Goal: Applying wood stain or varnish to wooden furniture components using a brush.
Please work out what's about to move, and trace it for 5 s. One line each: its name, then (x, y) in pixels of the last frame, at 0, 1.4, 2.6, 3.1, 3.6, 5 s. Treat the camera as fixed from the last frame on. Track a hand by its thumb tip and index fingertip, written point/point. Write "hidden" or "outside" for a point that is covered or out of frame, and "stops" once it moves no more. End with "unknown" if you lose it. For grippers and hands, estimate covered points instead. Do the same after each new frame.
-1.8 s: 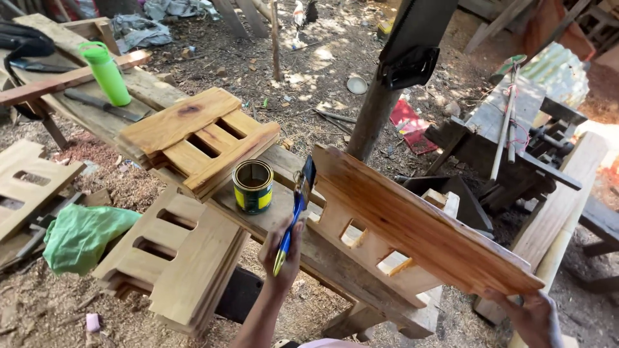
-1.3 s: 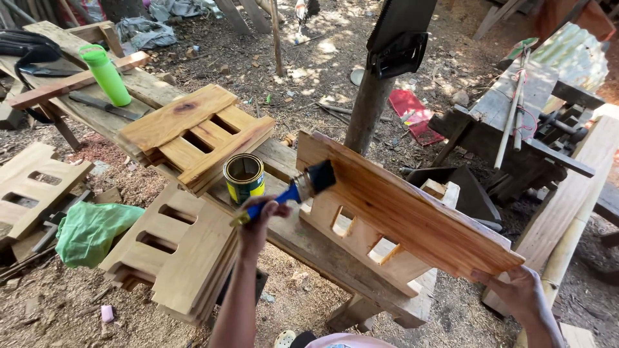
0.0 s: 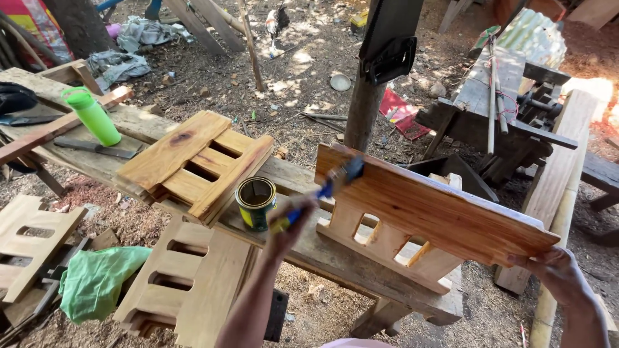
blue and yellow paintbrush: (319, 193) (306, 212) (368, 251) (321, 207) (345, 195) (437, 262)
slotted wooden panel: (418, 217) (416, 212) (415, 207) (416, 211) (414, 205) (432, 216)
left hand: (312, 208)/(311, 205) (298, 222)/(297, 218) (367, 270)/(369, 262) (322, 221)/(324, 220) (340, 214)/(340, 211) (444, 276)/(444, 270)
right hand: (511, 262)/(520, 257) (514, 258)/(518, 253) (514, 251)/(519, 255) (516, 257)/(518, 249) (516, 253)/(521, 253) (524, 256)/(522, 238)

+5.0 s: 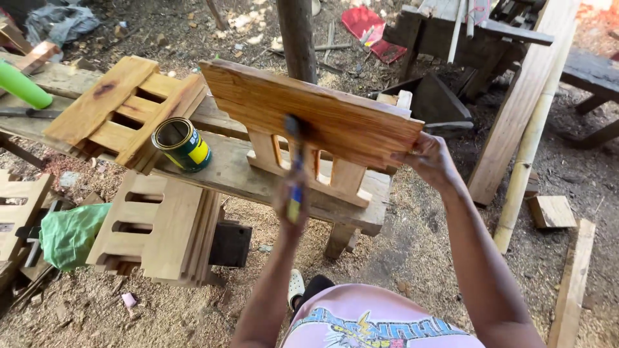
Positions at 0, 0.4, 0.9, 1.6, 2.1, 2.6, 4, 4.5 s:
blue and yellow paintbrush: (296, 169) (314, 182) (325, 187) (346, 70) (294, 66) (185, 42) (409, 193) (350, 179)
slotted wooden panel: (308, 128) (311, 121) (316, 124) (324, 127) (323, 130) (315, 129) (318, 124) (314, 121)
left hand: (304, 181)/(304, 176) (317, 198)/(315, 198) (333, 205)/(332, 205) (352, 34)/(338, 39) (270, 48)/(250, 50) (173, 24)/(173, 37) (418, 214)/(428, 208) (342, 189)/(344, 184)
right hand: (393, 155)/(394, 138) (417, 142)/(404, 120) (404, 105)/(398, 109) (403, 140)/(398, 119) (402, 137)/(398, 118) (401, 137)/(398, 115) (419, 111)/(405, 112) (418, 107)/(405, 109)

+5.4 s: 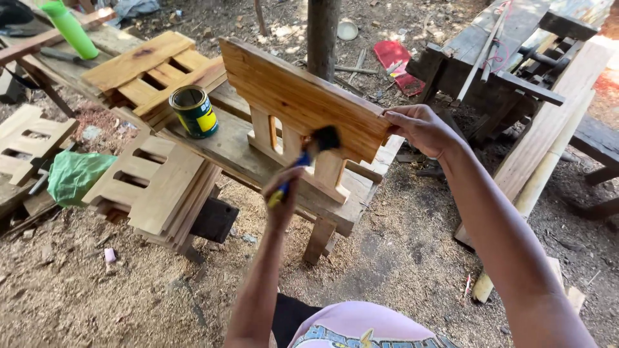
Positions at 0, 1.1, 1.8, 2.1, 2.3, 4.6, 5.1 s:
blue and yellow paintbrush: (303, 162) (366, 190) (325, 171) (319, 175) (267, 147) (151, 60) (146, 61)
left hand: (301, 177)/(302, 173) (368, 208)/(372, 202) (332, 184)/(335, 180) (315, 189)/(318, 185) (262, 158)/(264, 150) (151, 47)/(150, 56) (145, 48)/(144, 56)
right hand: (389, 114)/(379, 116) (390, 114)/(380, 117) (397, 114)/(387, 118) (402, 111)/(392, 116) (403, 111)/(392, 115) unknown

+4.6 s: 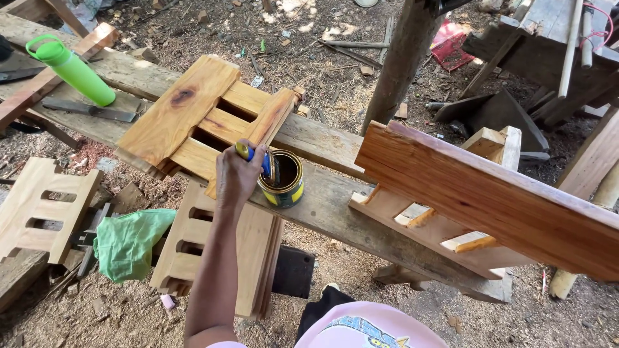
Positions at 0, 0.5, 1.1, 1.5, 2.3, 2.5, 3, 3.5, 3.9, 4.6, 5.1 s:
blue and yellow paintbrush: (264, 162) (255, 161) (279, 204) (364, 243) (374, 263) (379, 263) (398, 238) (397, 239) (409, 249) (393, 268) (402, 258)
slotted wooden panel: hidden hidden (487, 201) (497, 205) (531, 217) (533, 219) (529, 223) (539, 224) (539, 223) (540, 223) (533, 220)
left hand: (264, 145)/(260, 155) (251, 146)/(250, 154) (258, 210)/(258, 208) (346, 258)/(345, 254) (363, 269)/(361, 268) (370, 266)/(367, 264) (387, 242)/(385, 241) (382, 256)/(381, 256) (400, 258)/(396, 256) (386, 272)/(384, 270) (389, 268)/(389, 267)

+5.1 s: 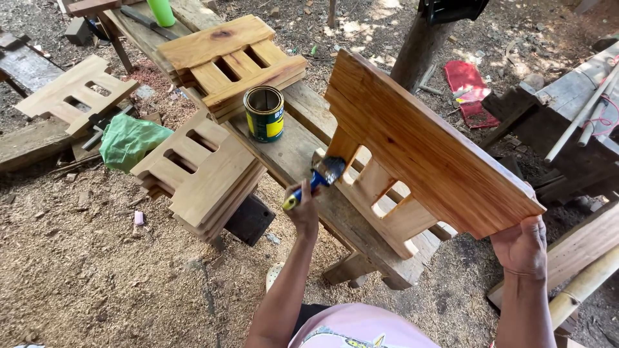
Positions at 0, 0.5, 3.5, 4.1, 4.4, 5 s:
blue and yellow paintbrush: (317, 180) (279, 143) (293, 131) (286, 96) (286, 107) (296, 141)
left hand: (303, 182)/(305, 185) (272, 136)/(273, 138) (289, 128)/(291, 134) (278, 93)/(282, 96) (283, 104)/(287, 107) (295, 140)/(293, 144)
right hand: (536, 223)/(511, 183) (522, 217)/(502, 184) unknown

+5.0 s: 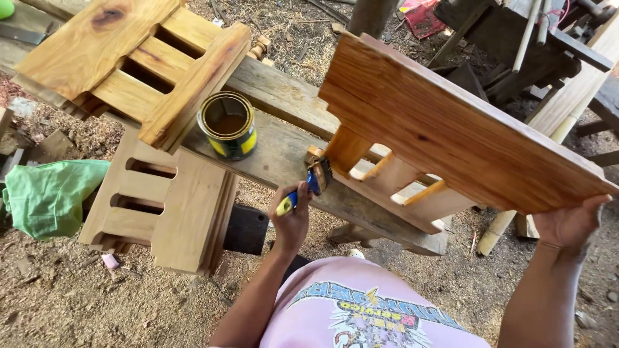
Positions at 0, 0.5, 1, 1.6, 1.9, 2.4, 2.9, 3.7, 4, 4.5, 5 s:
blue and yellow paintbrush: (309, 186) (380, 211) (392, 200) (395, 207) (380, 192) (373, 184) (375, 176) (348, 180) (337, 186) (345, 180) (348, 189)
slotted wooden panel: (435, 140) (441, 148) (468, 157) (468, 159) (458, 154) (455, 158) (445, 149) (433, 149) (435, 148) (430, 148) (428, 147)
left hand: (308, 187)/(306, 189) (386, 228)/(385, 223) (398, 215)/(406, 205) (395, 219)/(400, 213) (387, 199)/(388, 192) (382, 184)/(381, 179) (380, 186)/(377, 174) (356, 185)/(351, 180) (349, 185)/(345, 182) (351, 185)/(348, 180) (355, 204)/(354, 196)
right hand: (604, 202)/(573, 165) (612, 208)/(571, 168) outside/(579, 177) outside/(581, 170) (613, 214)/(572, 173) (612, 217)/(576, 175) (610, 218)/(571, 182) (599, 223)/(579, 187) (599, 222)/(575, 185) (594, 222)/(570, 185) (592, 221)/(568, 182)

